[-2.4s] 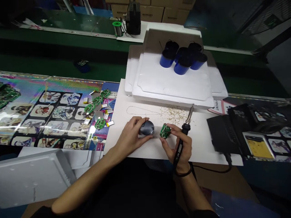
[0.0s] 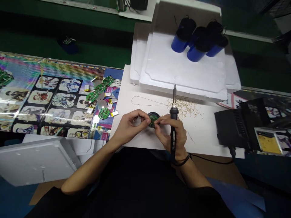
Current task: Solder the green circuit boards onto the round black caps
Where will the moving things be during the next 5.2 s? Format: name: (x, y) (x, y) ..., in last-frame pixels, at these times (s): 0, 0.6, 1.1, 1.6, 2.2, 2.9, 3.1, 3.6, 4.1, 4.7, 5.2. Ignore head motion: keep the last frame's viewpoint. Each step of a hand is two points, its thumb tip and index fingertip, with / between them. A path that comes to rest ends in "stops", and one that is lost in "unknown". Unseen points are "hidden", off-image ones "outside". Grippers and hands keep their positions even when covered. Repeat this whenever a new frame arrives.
black soldering iron: (174, 119) (191, 123) (188, 131) (181, 130) (179, 131) (177, 131) (177, 131) (178, 133) (175, 126) (172, 120) (179, 120)
right hand: (157, 125)/(161, 123) (196, 127)/(194, 119) (186, 130)/(188, 126) (178, 131)/(178, 127) (177, 131)/(177, 127) (175, 132)/(175, 128) (175, 132)/(175, 129) (177, 133)/(177, 129) unknown

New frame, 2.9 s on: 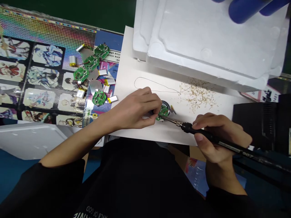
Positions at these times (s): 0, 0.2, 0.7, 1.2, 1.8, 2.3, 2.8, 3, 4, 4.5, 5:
black soldering iron: (196, 130) (197, 131) (198, 133) (193, 123) (188, 113) (204, 117) (196, 153) (194, 150) (191, 149) (240, 145) (224, 127)
left hand: (154, 112)/(155, 116) (154, 112)/(155, 116) (155, 113)/(155, 117) (156, 113)/(156, 117) (160, 115)/(161, 116) (161, 114)/(162, 115) (160, 113)/(161, 115) (161, 113)/(161, 115) (160, 113)/(161, 115) (160, 113)/(161, 115) (158, 118)/(159, 115)

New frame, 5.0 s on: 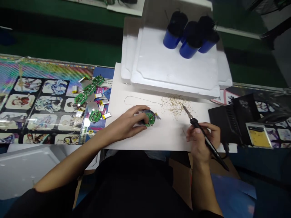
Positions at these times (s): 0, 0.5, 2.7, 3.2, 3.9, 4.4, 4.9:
black soldering iron: (198, 128) (179, 125) hidden (189, 128) (181, 117) (182, 120) (166, 123)
green circuit board: (150, 119) (96, 69) (38, 24) stops
round black cap with blue body: (149, 117) (100, 72) (45, 34) stops
green circuit board: (95, 116) (95, 116) (95, 116) (92, 114) (152, 116) (161, 123) (150, 123)
round black cap with blue body: (173, 37) (173, 37) (173, 37) (173, 37) (173, 37) (141, 122) (144, 119)
left hand: (145, 127)/(146, 125) (99, 91)/(88, 80) (89, 106)/(92, 108) (98, 119)/(95, 108) (157, 131)/(162, 111) (138, 132)/(139, 114) (137, 118)/(140, 116)
right hand: (195, 128)/(200, 126) (178, 126)/(179, 122) unknown

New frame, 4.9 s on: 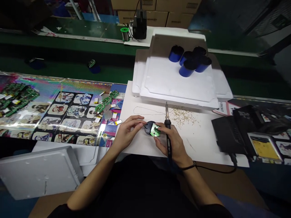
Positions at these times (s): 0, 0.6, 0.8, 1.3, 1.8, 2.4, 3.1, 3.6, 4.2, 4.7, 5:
black soldering iron: (168, 130) (169, 127) (168, 124) (166, 124) (174, 126) (183, 134) (174, 134) (174, 135) (177, 134) (171, 131) (167, 129)
left hand: (143, 124)/(147, 123) (149, 125)/(148, 126) (150, 126)/(149, 127) (151, 128)/(150, 128) (149, 131)/(149, 131) stops
right hand: (157, 137)/(157, 128) (156, 133)/(156, 128) (155, 130)/(157, 125) (154, 129)/(155, 125) (164, 132)/(163, 127) (183, 132)/(181, 129) (173, 134)/(172, 132) (174, 136)/(171, 134) (177, 134)/(175, 131) (162, 138)/(161, 130) (154, 136)/(155, 129)

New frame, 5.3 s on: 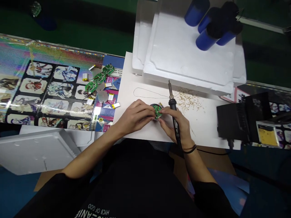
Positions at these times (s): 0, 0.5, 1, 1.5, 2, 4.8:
black soldering iron: (174, 111) (188, 135) (182, 138) (181, 138) (181, 138) hidden
green circuit board: (156, 112) (158, 111) (158, 111) (157, 111) (157, 111) (61, 7)
round black cap with blue body: (155, 110) (156, 109) (156, 109) (155, 109) (155, 109) (63, 16)
round black cap with blue body: (196, 12) (196, 12) (196, 12) (196, 12) (196, 12) (154, 110)
left hand: (154, 118)/(155, 117) (153, 116)/(155, 117) (153, 115)/(155, 117) (154, 116)/(155, 117) (154, 116)/(155, 117) (154, 123)/(160, 99)
right hand: (160, 120)/(161, 112) (188, 138)/(188, 131) (179, 139)/(180, 135) stops

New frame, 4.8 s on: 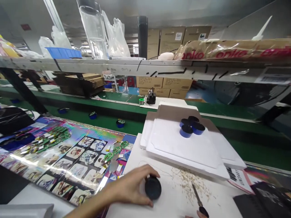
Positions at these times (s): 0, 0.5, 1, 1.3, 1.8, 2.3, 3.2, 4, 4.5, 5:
black soldering iron: hidden hidden hidden (164, 166) (172, 167) (176, 178) (187, 196) (166, 198) (171, 188) (171, 190)
round black cap with blue body: (153, 188) (150, 195) (150, 195) (150, 195) (150, 195) (150, 195) (153, 194) (153, 191) stops
green circuit board: hidden (120, 146) (126, 143) (142, 163) (150, 168) (154, 171) (167, 197) (153, 198) (153, 197) (153, 195)
small bunch of green circuit boards: (114, 154) (113, 147) (115, 147) (130, 162) (132, 159) stops
left hand: (153, 208)/(159, 175) (120, 147)/(119, 144) (124, 147)/(121, 144) (135, 164)/(137, 160) (142, 157)/(140, 156) (153, 170)/(151, 169) (145, 197)/(157, 183) (153, 190)/(152, 190) (153, 191)/(152, 191) (152, 196)/(154, 196)

